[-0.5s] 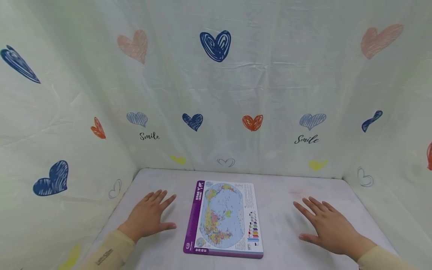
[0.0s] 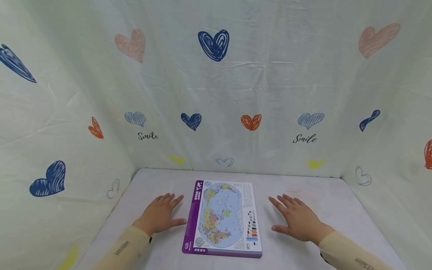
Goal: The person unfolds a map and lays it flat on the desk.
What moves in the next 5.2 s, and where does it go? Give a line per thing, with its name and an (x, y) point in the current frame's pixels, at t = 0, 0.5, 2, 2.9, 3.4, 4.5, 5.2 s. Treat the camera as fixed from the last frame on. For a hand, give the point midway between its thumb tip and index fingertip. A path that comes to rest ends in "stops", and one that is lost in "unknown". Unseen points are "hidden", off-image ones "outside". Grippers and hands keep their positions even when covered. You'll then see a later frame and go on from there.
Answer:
left hand: (181, 212) (188, 209) (193, 208) (193, 210) (193, 211) (192, 210) (188, 210)
right hand: (271, 215) (257, 211) (246, 214) (248, 210) (249, 209) (255, 207) (261, 205)

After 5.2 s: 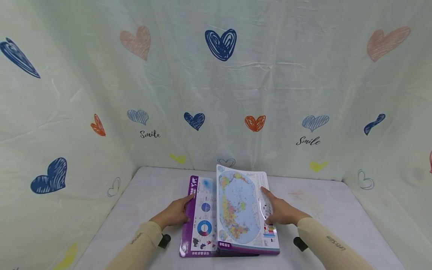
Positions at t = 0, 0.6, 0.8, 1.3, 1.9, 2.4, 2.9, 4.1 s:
purple-edged folding world map: (230, 214) (231, 212) (233, 210) (238, 209) (239, 211) (239, 213) stops
left hand: (189, 210) (183, 210) (179, 210) (171, 211) (164, 211) (157, 211) (153, 210) (147, 209)
right hand: (263, 207) (272, 207) (276, 206) (286, 205) (296, 207) (305, 210) (312, 211) (323, 214)

